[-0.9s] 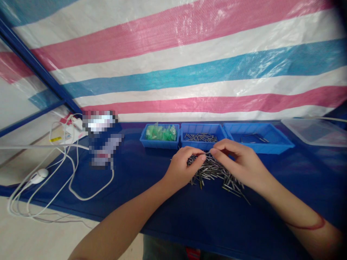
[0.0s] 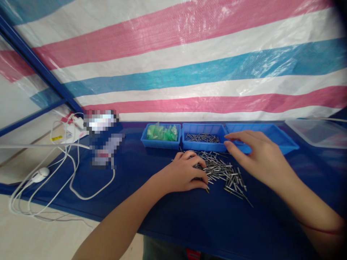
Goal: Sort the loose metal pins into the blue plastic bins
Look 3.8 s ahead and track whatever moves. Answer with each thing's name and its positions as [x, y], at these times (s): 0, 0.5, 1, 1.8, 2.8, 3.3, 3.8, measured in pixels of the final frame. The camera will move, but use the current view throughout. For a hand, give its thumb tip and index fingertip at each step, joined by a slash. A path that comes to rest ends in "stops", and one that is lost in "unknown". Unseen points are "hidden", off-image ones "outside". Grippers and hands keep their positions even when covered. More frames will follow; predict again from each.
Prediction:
metal pin: hidden hidden [205, 163] [203, 155] hidden hidden hidden
left hand: [208, 189]/[206, 185] [209, 190]/[204, 184] [209, 169]/[204, 169] [205, 157]/[206, 157] [211, 180]/[209, 175] [210, 178]/[208, 176] [208, 165]/[208, 165]
right hand: [228, 144]/[226, 140] [215, 153]/[212, 151] [209, 165]/[206, 170] [205, 163]/[198, 162] [256, 137]/[261, 138] [224, 147]/[224, 147] [210, 160]/[206, 160]

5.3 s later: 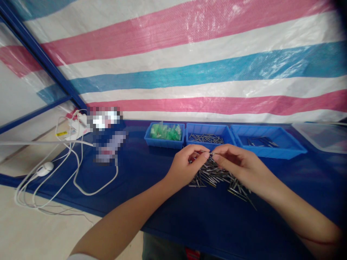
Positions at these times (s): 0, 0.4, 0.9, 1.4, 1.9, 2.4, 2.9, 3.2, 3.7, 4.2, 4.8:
metal pin: [210, 152] [213, 154] [256, 140] hidden hidden hidden hidden hidden hidden hidden hidden
metal pin: hidden hidden hidden hidden [210, 158] [211, 153] [208, 155] [207, 154] [267, 135] [268, 143] hidden
left hand: [208, 156]/[209, 154] [210, 159]/[210, 159] [213, 177]/[210, 171] [213, 174]/[209, 172] [210, 159]/[210, 160] [206, 157]/[207, 157] [210, 160]/[208, 158] [209, 157]/[207, 154] [211, 168]/[211, 164] [214, 179]/[210, 169] [215, 178]/[211, 177]
right hand: [214, 158]/[211, 159] [220, 154]/[222, 163] [261, 137]/[266, 140] [240, 141]/[240, 142] [209, 167]/[206, 169] [216, 153]/[213, 153] [214, 158]/[211, 156] [213, 159]/[209, 162] [273, 138]/[278, 143] [273, 140]/[277, 145] [232, 149]/[231, 148]

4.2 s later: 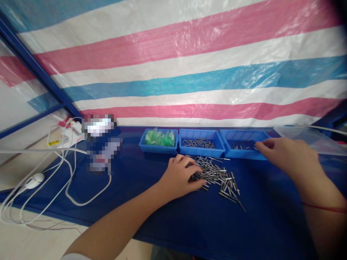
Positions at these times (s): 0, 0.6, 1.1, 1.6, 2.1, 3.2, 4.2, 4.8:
metal pin: hidden hidden hidden hidden hidden hidden [199, 172] [202, 163]
left hand: [206, 183]/[202, 173] [207, 182]/[203, 181] [199, 163]/[201, 162] [205, 170]/[203, 170] [201, 171]/[202, 172] [202, 182]/[201, 173] [199, 176]/[199, 175] [206, 171]/[204, 174]
right hand: [257, 144]/[262, 148] [221, 154]/[220, 153] [206, 170]/[205, 174] [204, 168]/[203, 168] [204, 169]/[200, 168] [243, 143]/[248, 146] [203, 176]/[201, 180] [205, 164]/[204, 165]

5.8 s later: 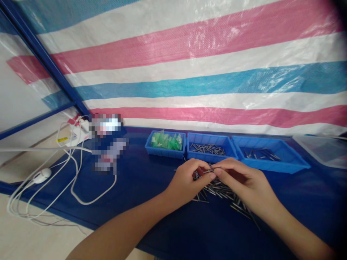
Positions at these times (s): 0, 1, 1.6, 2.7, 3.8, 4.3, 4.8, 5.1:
metal pin: hidden hidden hidden [219, 174] [225, 152] hidden hidden hidden
left hand: [215, 176]/[211, 173] [215, 193]/[212, 190] [216, 191]/[212, 189] [218, 181]/[217, 176] [224, 189]/[220, 177] [219, 198]/[215, 193] [219, 193]/[213, 188] [220, 216]/[213, 190]
right hand: [216, 173]/[213, 171] [253, 150]/[256, 150] [231, 163]/[229, 162] [222, 173]/[220, 172] [238, 162]/[233, 162] [261, 149]/[263, 148] [230, 171]/[227, 171] [226, 179]/[223, 177]

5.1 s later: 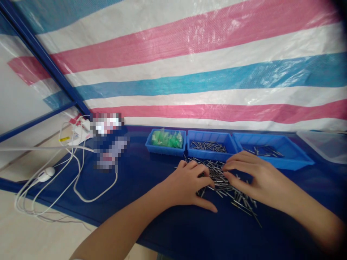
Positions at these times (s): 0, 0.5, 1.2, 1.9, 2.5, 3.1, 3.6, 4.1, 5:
metal pin: hidden hidden [219, 177] [215, 170] [214, 170] [239, 145] hidden hidden hidden
left hand: [220, 213]/[213, 188] [218, 201]/[211, 189] [220, 189]/[218, 189] [215, 175]/[213, 173] [218, 176]/[214, 174] [221, 189]/[217, 177] [215, 188]/[214, 186] [212, 175]/[210, 176] [207, 165]/[209, 165]
right hand: [227, 177]/[223, 175] [222, 180]/[219, 181] [225, 179]/[218, 182] [220, 175]/[216, 174] [220, 175]/[215, 171] [249, 150]/[247, 151] [241, 154]/[239, 149] [220, 167]/[218, 172] [215, 168]/[214, 167]

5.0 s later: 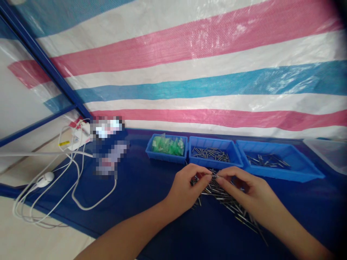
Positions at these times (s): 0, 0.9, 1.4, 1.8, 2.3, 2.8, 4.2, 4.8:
metal pin: hidden hidden [220, 172] [218, 176] [220, 178] [239, 158] hidden hidden
left hand: [210, 178]/[212, 177] [215, 194]/[213, 195] [219, 174]/[221, 175] [222, 183]/[222, 181] [224, 185]/[223, 183] [222, 183]/[220, 172] [215, 176]/[215, 177] [221, 179]/[224, 178]

